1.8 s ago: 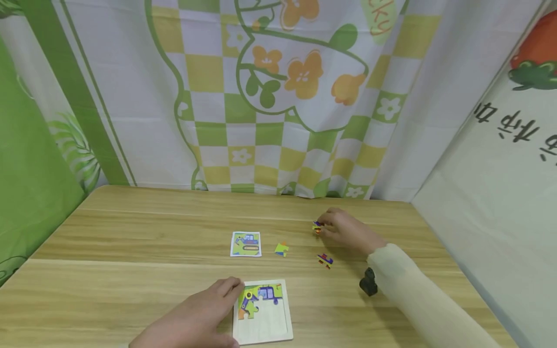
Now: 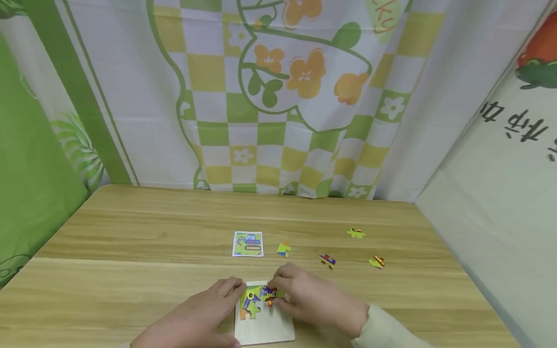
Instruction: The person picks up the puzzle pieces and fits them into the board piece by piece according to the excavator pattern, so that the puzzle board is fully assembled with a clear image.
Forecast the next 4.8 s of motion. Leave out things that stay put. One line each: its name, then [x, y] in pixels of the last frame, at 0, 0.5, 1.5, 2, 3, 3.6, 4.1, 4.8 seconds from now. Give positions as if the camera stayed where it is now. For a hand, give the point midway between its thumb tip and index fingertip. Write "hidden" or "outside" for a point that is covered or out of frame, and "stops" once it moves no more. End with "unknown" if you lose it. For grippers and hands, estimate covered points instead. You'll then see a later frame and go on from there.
blue, green and red puzzle piece: [270, 295] [264, 310] stops
right hand: [276, 293] [271, 307] [271, 310] [273, 309] [331, 262] [332, 261] [334, 256] [324, 265]

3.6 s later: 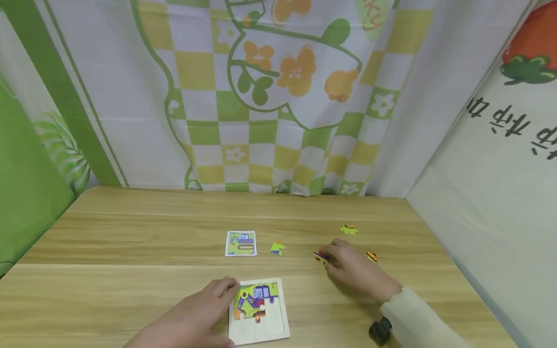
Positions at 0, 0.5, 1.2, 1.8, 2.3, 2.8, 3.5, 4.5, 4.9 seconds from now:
blue and red striped puzzle piece: [322, 257] [322, 252] [313, 263] [286, 294] [273, 307] stops
right hand: [326, 258] [328, 252] [318, 263] [292, 293] [277, 308] [275, 307] [275, 308] [285, 250] [281, 248]

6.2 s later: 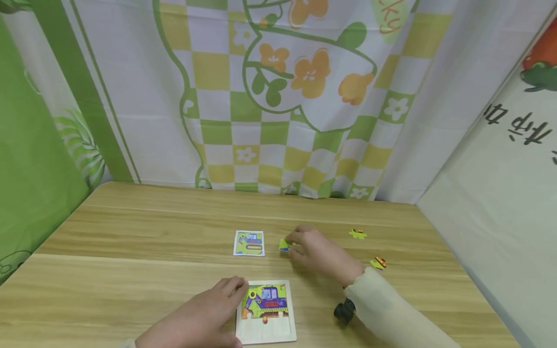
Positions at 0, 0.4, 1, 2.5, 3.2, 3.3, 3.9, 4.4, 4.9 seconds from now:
green puzzle piece with blue corner: [285, 246] [280, 255] [262, 291] [247, 329] stops
right hand: [290, 246] [287, 256] [270, 288] [262, 328] [265, 330] [265, 332] [275, 314] [317, 277] [352, 250]

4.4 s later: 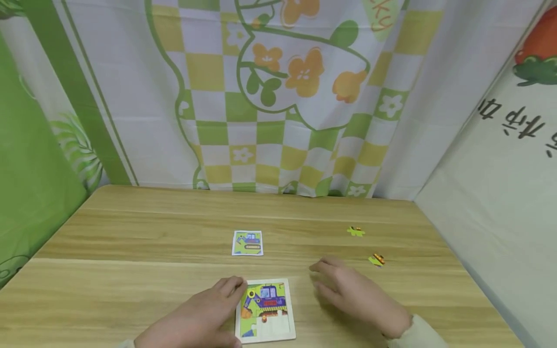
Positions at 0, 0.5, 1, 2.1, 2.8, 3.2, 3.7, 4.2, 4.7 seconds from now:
lime green puzzle piece with dark marking: [356, 231] [356, 231] [355, 232] [354, 232] [354, 232] [361, 222] [355, 231] [334, 240] [312, 263]
right hand: [315, 275] [350, 248] [360, 234] [357, 234] [358, 233] [365, 225] [360, 234] [340, 242] [320, 264]

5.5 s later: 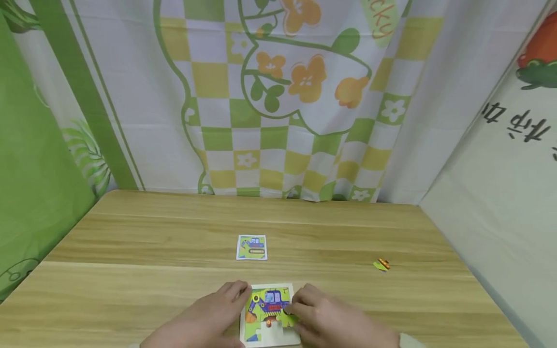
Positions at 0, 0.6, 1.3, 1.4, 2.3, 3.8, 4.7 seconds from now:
lime green puzzle piece with dark marking: [286, 318] [267, 329] stops
right hand: [292, 317] [278, 332] [275, 332] [274, 332] [276, 329] [384, 263] [384, 264]

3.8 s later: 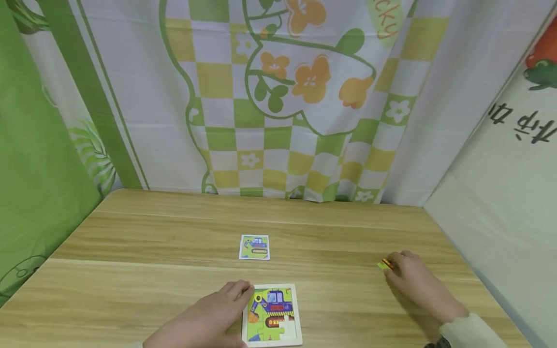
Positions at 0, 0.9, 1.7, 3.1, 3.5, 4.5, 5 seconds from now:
green puzzle piece with orange stripe: [385, 264] [386, 265] [385, 256] [323, 297] [303, 322] [284, 328] [284, 329]
right hand: [387, 265] [388, 265] [385, 259] [325, 297] [305, 320] [290, 327] [290, 328]

